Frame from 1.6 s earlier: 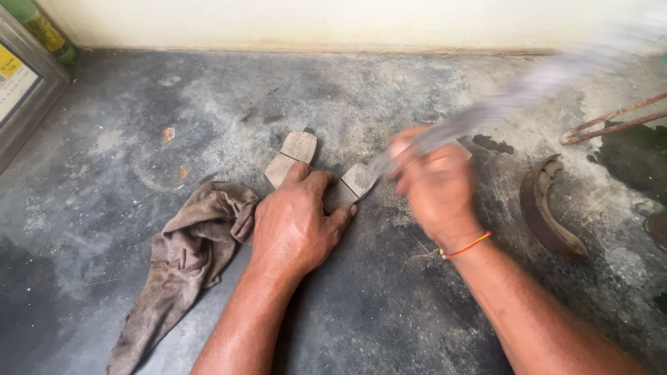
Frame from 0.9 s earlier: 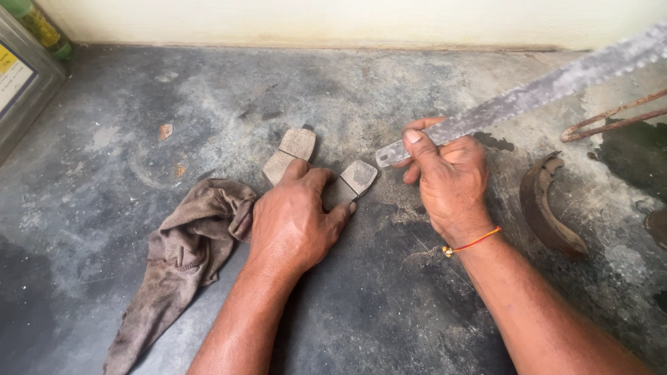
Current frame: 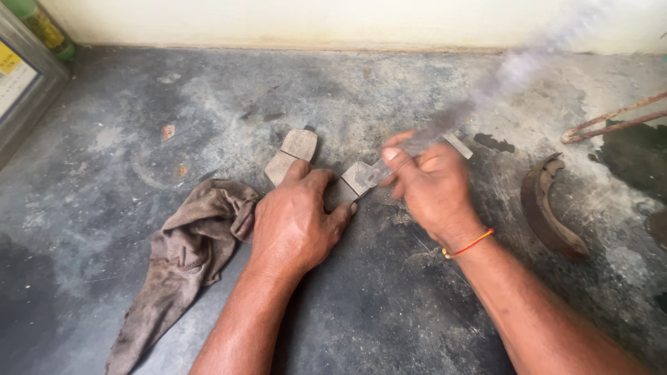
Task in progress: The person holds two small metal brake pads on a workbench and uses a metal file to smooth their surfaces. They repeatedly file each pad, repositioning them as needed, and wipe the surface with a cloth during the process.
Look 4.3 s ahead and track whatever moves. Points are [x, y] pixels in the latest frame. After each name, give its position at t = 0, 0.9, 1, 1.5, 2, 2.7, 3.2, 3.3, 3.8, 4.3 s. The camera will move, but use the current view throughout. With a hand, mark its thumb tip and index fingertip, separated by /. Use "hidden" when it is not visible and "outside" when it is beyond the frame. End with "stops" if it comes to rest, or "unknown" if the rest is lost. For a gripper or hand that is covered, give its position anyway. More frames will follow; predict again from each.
long flat metal file blade: [490, 91] [481, 89] [516, 103] [522, 111] [489, 88] [502, 103] [488, 93] [514, 104] [523, 115] [478, 88]
right hand: [393, 147]/[388, 148] [387, 144]/[382, 144] [402, 132]/[397, 131] [401, 134]/[396, 134] [389, 144]/[385, 145] [393, 143]/[386, 144] [385, 147]/[380, 148] [399, 134]/[394, 133] [401, 134]/[396, 133] [384, 144]/[379, 145]

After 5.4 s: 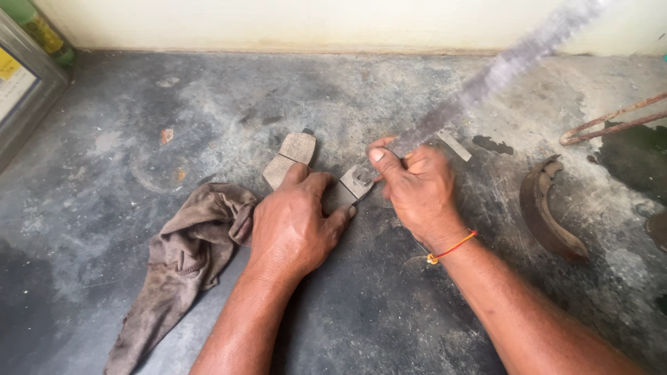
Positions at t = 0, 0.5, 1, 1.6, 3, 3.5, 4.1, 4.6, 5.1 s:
long flat metal file blade: [476, 91] [489, 92] [525, 106] [465, 89] [465, 92] [472, 95] [466, 91] [467, 94] [509, 89]
right hand: [382, 148]/[377, 149] [384, 147]/[378, 147] [404, 130]/[397, 129] [380, 150]/[375, 152] [382, 148]/[377, 152] [384, 149]/[378, 149] [386, 149]/[383, 161] [385, 147]/[380, 152] [394, 144]/[388, 147]

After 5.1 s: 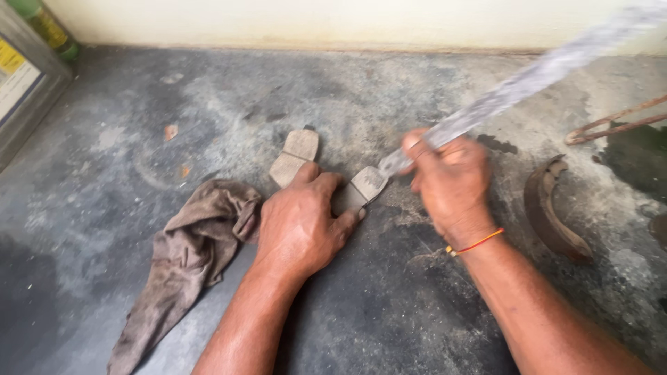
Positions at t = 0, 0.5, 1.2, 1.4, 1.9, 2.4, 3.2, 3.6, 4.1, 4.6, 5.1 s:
long flat metal file blade: [516, 89] [453, 95] [456, 94] [529, 99] [452, 90] [497, 85] [528, 93] [502, 92] [467, 93] [520, 87] [478, 96]
small grey grooved brake pad: [359, 192] [358, 193] [361, 192] [363, 197] stops
right hand: [399, 142]/[393, 146] [386, 155]/[383, 159] [387, 151]/[385, 161] [404, 135]/[398, 139] [385, 148]/[382, 155] [390, 140]/[384, 141] [401, 135]/[394, 138] [392, 140]/[385, 151] [389, 146]/[388, 154] [403, 136]/[396, 139] [387, 145]/[384, 161]

